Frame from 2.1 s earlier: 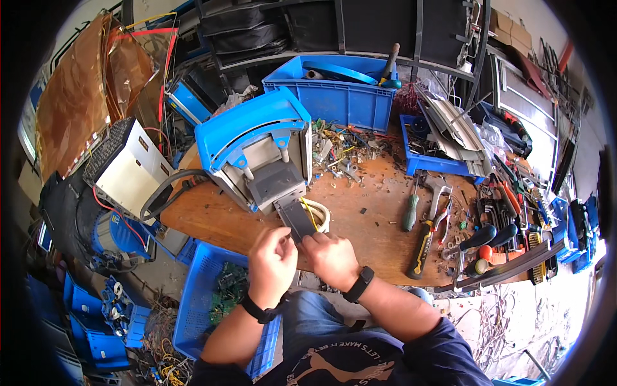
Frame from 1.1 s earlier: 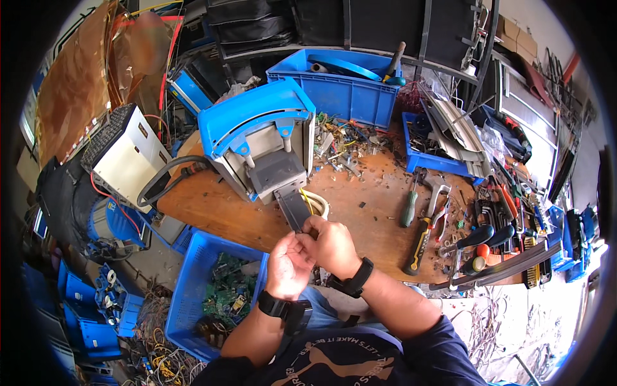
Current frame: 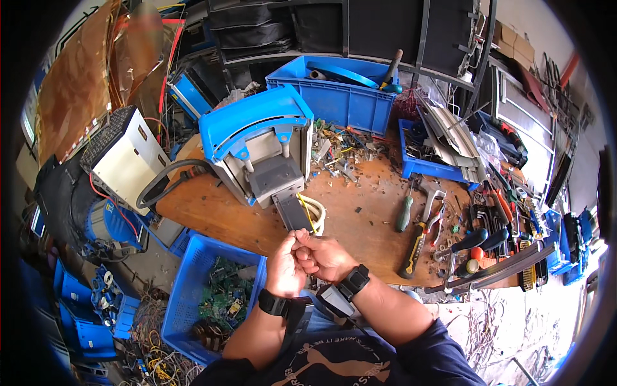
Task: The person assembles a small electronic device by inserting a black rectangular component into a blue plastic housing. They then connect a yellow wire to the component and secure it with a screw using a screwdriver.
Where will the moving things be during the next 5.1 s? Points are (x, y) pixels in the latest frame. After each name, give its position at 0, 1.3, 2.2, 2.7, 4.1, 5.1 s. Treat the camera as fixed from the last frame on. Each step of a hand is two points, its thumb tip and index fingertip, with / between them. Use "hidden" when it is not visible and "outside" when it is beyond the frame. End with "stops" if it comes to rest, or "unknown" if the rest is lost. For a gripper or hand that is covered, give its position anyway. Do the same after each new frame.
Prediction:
left hand: (291, 230)/(305, 233) (290, 223)/(285, 224) (286, 222)/(287, 225) (284, 224)/(283, 226) (279, 226)/(285, 228) (282, 226)/(289, 228)
right hand: (301, 230)/(292, 246) (300, 237)/(307, 234) (297, 230)/(295, 243) (292, 249)/(296, 247) (295, 239)/(295, 241) (294, 233)/(291, 245)

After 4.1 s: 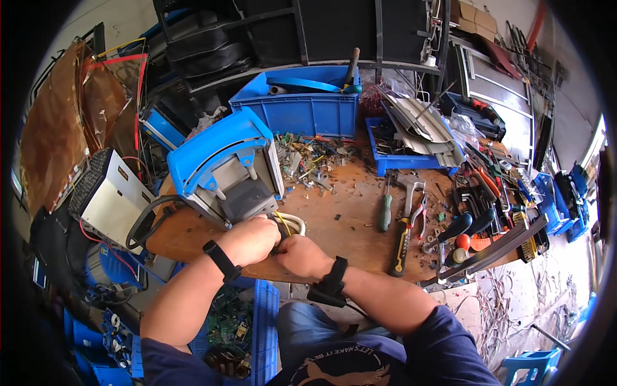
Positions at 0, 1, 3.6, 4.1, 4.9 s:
small metal hex key: (276, 251) (273, 253) (267, 248) (288, 250) (287, 244)
left hand: (260, 247)/(266, 248) (263, 246)/(270, 247) (253, 234)/(251, 237) (217, 214)/(210, 212) (188, 152)/(169, 146)
right hand: (278, 257)/(280, 258) (276, 251)/(276, 264) (266, 249)/(272, 264) (285, 251)/(292, 265) (286, 243)/(296, 257)

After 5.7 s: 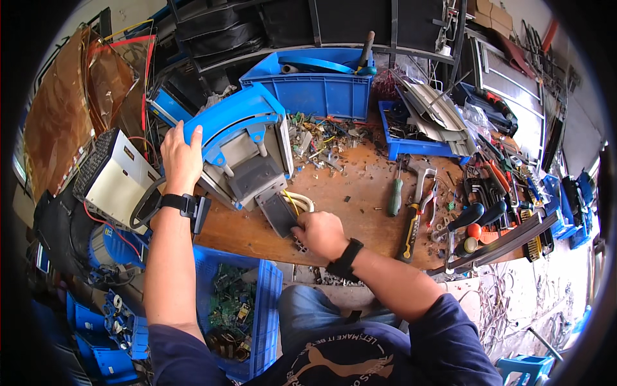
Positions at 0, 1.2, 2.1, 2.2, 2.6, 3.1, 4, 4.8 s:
left hand: (197, 127)/(178, 122) (287, 217)/(290, 219) stops

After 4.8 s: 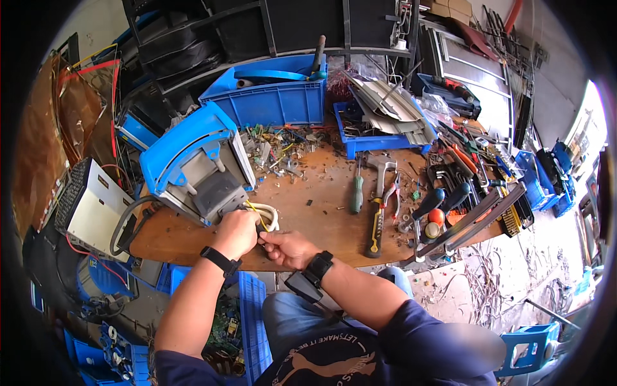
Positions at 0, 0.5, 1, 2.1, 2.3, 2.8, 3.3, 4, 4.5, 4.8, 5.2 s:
right hand: (261, 235)/(261, 242) (269, 235)/(271, 234) (267, 232)/(265, 242) (266, 237)/(264, 243) (267, 242)/(270, 243) (271, 233)/(274, 242) (267, 234)/(265, 243) (260, 235)/(258, 243) (266, 238)/(270, 235) (265, 229)/(269, 245) (264, 231)/(265, 244)

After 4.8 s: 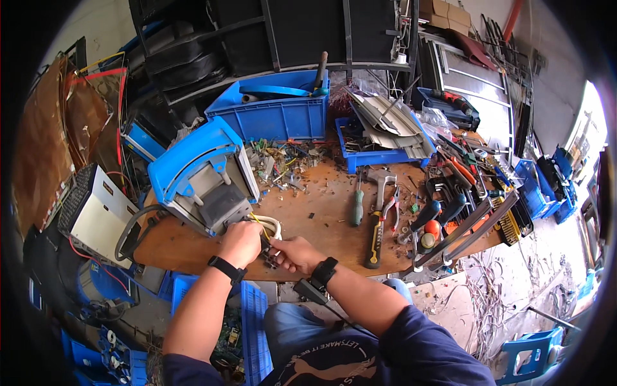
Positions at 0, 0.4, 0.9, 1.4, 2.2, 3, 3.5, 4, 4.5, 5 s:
right hand: (269, 240)/(272, 255) (268, 242)/(268, 255) (267, 250)/(269, 256) (267, 250)/(268, 253) (271, 243)/(272, 258) (274, 253)/(276, 250) (273, 243)/(277, 248) stops

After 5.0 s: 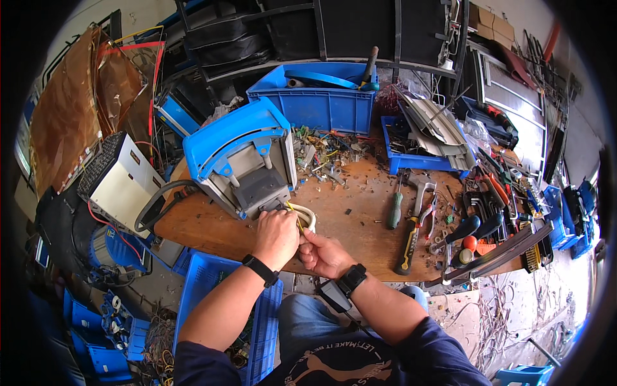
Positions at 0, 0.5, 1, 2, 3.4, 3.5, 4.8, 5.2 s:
right hand: (306, 230)/(301, 241) (300, 232)/(299, 245) (302, 235)/(301, 241) (312, 235)/(312, 228) (306, 237)/(311, 235) (307, 235)/(312, 232) (298, 243)/(302, 247) (303, 241)/(302, 240)

